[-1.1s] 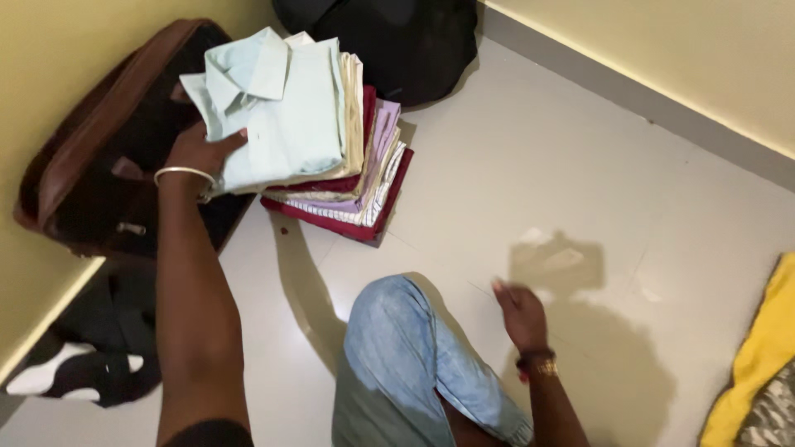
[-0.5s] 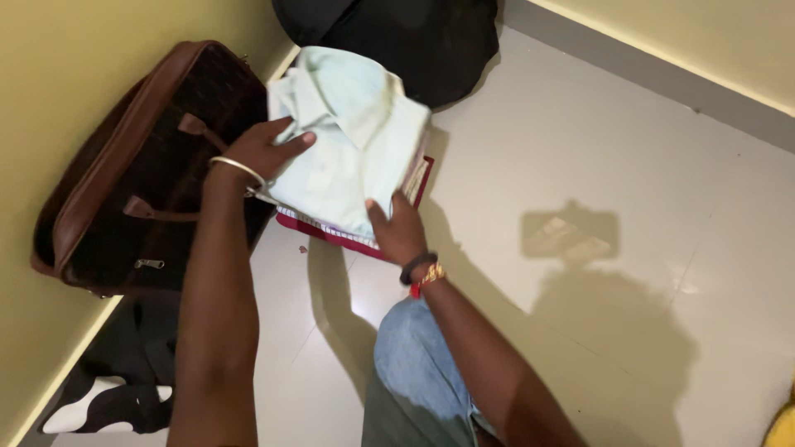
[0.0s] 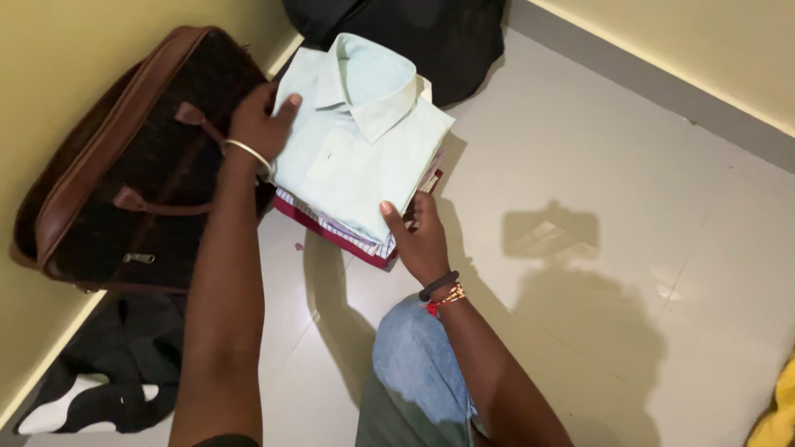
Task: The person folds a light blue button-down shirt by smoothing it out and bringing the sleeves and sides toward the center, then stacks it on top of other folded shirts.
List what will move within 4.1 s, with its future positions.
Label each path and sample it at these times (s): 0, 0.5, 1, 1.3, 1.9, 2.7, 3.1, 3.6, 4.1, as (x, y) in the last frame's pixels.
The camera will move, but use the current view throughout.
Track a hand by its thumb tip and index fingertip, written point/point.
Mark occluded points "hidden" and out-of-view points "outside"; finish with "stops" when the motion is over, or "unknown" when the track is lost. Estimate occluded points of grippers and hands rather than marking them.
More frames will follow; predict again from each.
light blue folded button-down shirt: (356, 143) (341, 135) (342, 148) (333, 159) (315, 179) (296, 181) (309, 174) (309, 174) (275, 155)
stack of folded shirts: (352, 223) (348, 227) (350, 238) (355, 251) (341, 271) (379, 234) (379, 234) (359, 226) (333, 209)
left hand: (298, 96)/(285, 94) (262, 162)/(279, 157) (285, 205)/(285, 187) (271, 208)/(277, 199) (180, 229)/(199, 205) (356, 251)/(340, 202) (394, 247)/(357, 206) (407, 254)/(406, 237) (374, 227)/(382, 206)
right hand: (386, 210)/(403, 203) (395, 219)/(411, 208) (391, 228)/(400, 219) (384, 245)/(390, 230) (379, 266)/(380, 257) (567, 354)/(565, 357) (555, 356)/(556, 357) (498, 361)/(503, 358) (506, 362)/(509, 364)

